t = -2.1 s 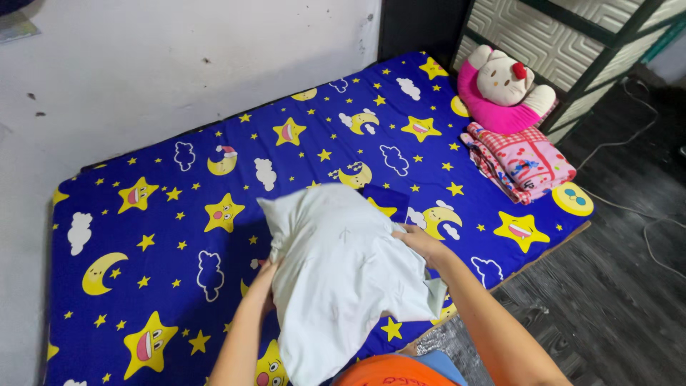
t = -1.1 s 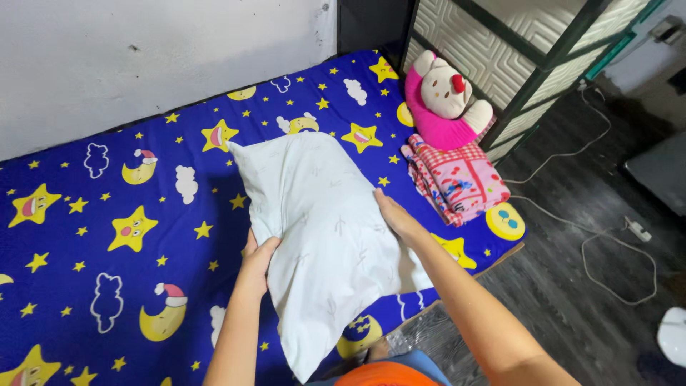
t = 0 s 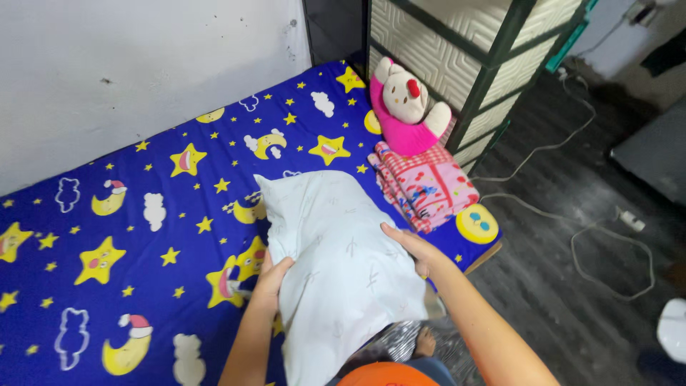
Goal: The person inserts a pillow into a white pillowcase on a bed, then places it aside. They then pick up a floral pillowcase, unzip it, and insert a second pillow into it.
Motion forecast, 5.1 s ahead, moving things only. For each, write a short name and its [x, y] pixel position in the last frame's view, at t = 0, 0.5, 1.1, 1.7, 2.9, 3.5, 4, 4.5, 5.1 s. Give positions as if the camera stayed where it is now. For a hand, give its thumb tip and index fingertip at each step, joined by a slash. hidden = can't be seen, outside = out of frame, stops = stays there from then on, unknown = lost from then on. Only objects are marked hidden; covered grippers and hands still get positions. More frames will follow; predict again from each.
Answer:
pillow in white pillowcase: [338, 263] [383, 241] [360, 173] [355, 100] [353, 62] [347, 69] [344, 77] [345, 69] [346, 79]
left hand: [291, 259]/[279, 238] [350, 253]/[331, 236] [333, 172]/[323, 176] [325, 105]/[323, 117] [357, 85]/[351, 93] [345, 94]/[339, 100] [325, 66]/[316, 72] [322, 69]/[312, 74] [317, 74]/[296, 74]
right hand: [382, 226]/[388, 235] [428, 213]/[414, 209] [401, 149]/[400, 131] [379, 62]/[378, 59] [388, 73]/[381, 57] [360, 77]/[359, 67] [374, 75]/[373, 79] [368, 76]/[369, 57] [362, 73]/[359, 41]

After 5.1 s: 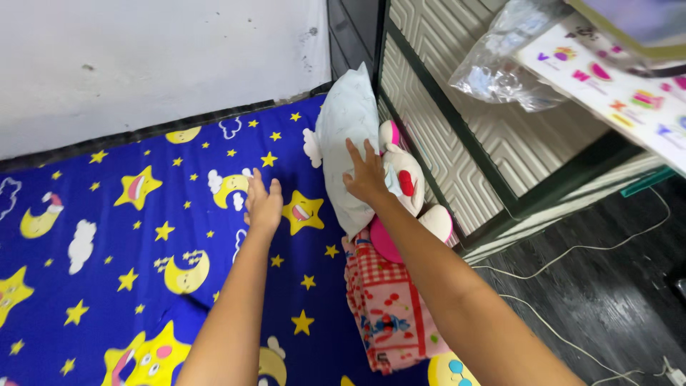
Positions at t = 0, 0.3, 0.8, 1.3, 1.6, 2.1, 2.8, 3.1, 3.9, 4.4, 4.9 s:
left hand: [276, 179]/[254, 168] [244, 204]/[218, 192] [128, 308]/[99, 293] outside outside outside outside outside outside unknown
right hand: [345, 176]/[346, 138] [327, 195]/[325, 153] [233, 269]/[227, 219] outside outside outside outside outside outside unknown

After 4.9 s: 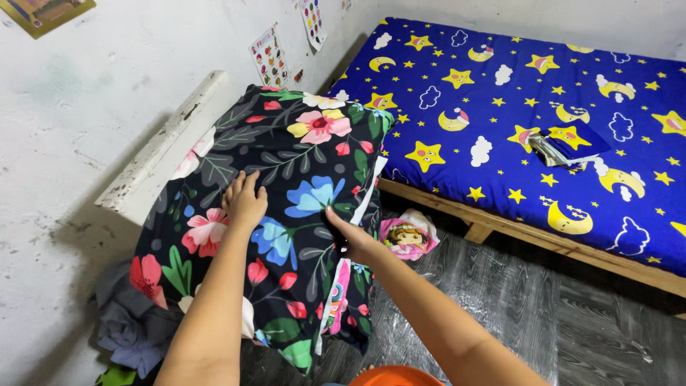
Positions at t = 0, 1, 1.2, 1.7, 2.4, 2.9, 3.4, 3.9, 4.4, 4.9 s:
black floral pillowcase: [268, 209] [272, 206] [302, 200] [411, 207] [484, 340] [532, 243] [567, 170] [608, 96] [627, 62] [645, 54]
left hand: [263, 189]/[256, 171] [242, 153]/[238, 139] [230, 167]/[231, 159] [312, 152]/[317, 159] [485, 231]/[484, 227] [498, 168]/[494, 166] [528, 90]/[522, 91] [580, 22]/[586, 16] [518, 12]/[511, 2] [467, 57]/[476, 66]
right hand: [328, 208]/[323, 229] [305, 155]/[296, 161] [338, 136]/[328, 144] [536, 168]/[519, 160] [562, 311]/[541, 295] [589, 296]/[629, 254] [650, 137]/[659, 139] outside outside outside

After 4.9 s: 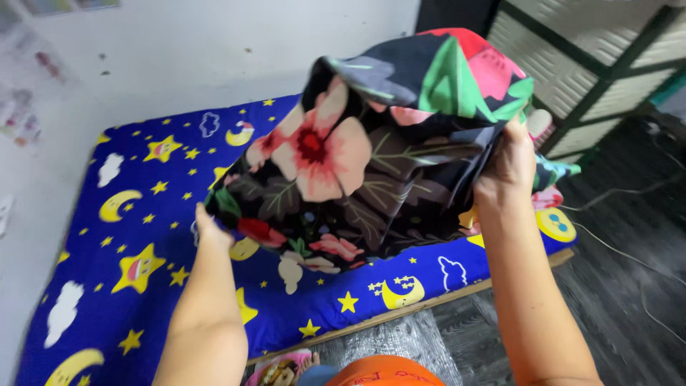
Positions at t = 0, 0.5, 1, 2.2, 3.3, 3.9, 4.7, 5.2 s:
black floral pillowcase: [370, 161] [321, 201] [282, 203] [291, 211] [315, 205] [327, 207] [324, 206] [332, 208]
left hand: [199, 202]/[222, 199] [138, 164]/[160, 154] [307, 108]/[315, 116] [348, 148]/[349, 145] [314, 145]/[324, 141] [234, 154]/[235, 152] [232, 153]/[228, 155] [245, 171]/[236, 156]
right hand: [497, 105]/[489, 84] [479, 183]/[464, 176] [356, 173]/[358, 163] [374, 151]/[373, 157] [423, 125]/[418, 129] [475, 147]/[468, 152] [476, 152]/[470, 156] [470, 153]/[465, 157]

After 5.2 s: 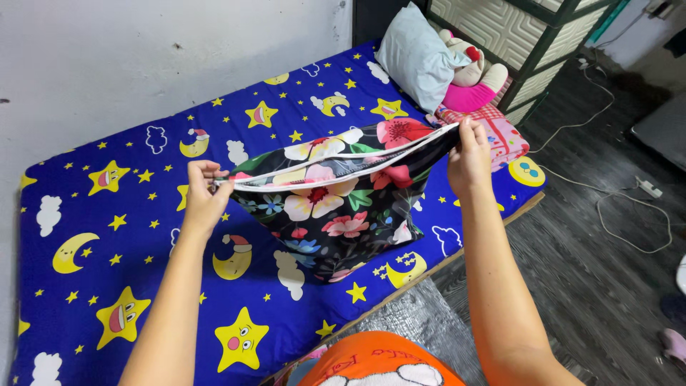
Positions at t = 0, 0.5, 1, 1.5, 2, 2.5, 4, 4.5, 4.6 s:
black floral pillowcase: [338, 202] [330, 203] [327, 205] [323, 203] [317, 204] [319, 211] [325, 222] [328, 219] [332, 220]
pinkish-brown patterned pillow: hidden hidden [251, 180] [257, 184] [256, 184] [291, 177] [312, 178] [313, 175] [319, 170]
left hand: [231, 182]/[215, 167] [211, 187]/[219, 184] [230, 206]/[230, 173] [238, 217]/[227, 183] [231, 227]/[217, 189] [235, 237]/[216, 199] [288, 216]/[263, 173] [293, 208]/[273, 174] [296, 208]/[278, 173]
right hand: [468, 119]/[463, 123] [431, 135]/[438, 131] [415, 150]/[406, 145] [378, 140]/[381, 129] [351, 154]/[348, 132] [372, 122]/[361, 120] [389, 180]/[384, 159] [353, 146]/[346, 130] [314, 172]/[305, 155]

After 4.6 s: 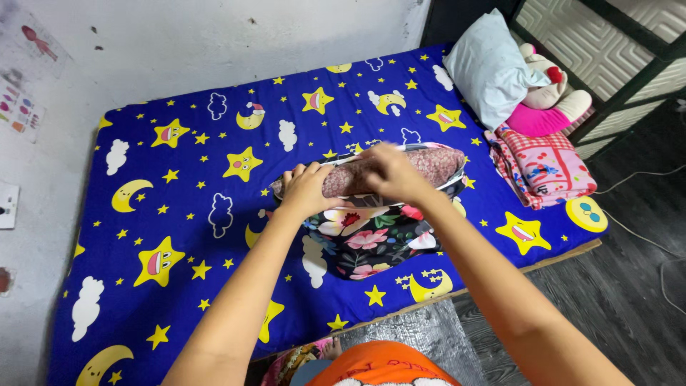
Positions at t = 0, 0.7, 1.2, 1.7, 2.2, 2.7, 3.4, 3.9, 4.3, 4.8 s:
black floral pillowcase: [375, 228] [376, 224] [370, 221] [329, 212] [259, 244] [231, 247] [245, 244] [237, 243] [239, 246] [263, 254]
pinkish-brown patterned pillow: [373, 175] [373, 177] [372, 175] [333, 142] [250, 178] [248, 177] [240, 183] [192, 181] [167, 184] [154, 194]
left hand: [342, 208]/[331, 170] [314, 207]/[302, 177] [307, 200]/[290, 169] [241, 154]/[244, 137] [186, 199]/[187, 181] [175, 150]/[172, 131] [210, 184]/[199, 158] [286, 195]/[282, 171] [258, 175]/[249, 172] [208, 141]/[203, 136]
right hand: [370, 177]/[363, 158] [351, 208]/[348, 167] [345, 189]/[358, 172] [309, 140]/[326, 135] [239, 169]/[256, 163] [236, 158]/[251, 154] [303, 196]/[320, 163] [291, 202]/[287, 177] [288, 200]/[290, 192] [288, 197]/[291, 182]

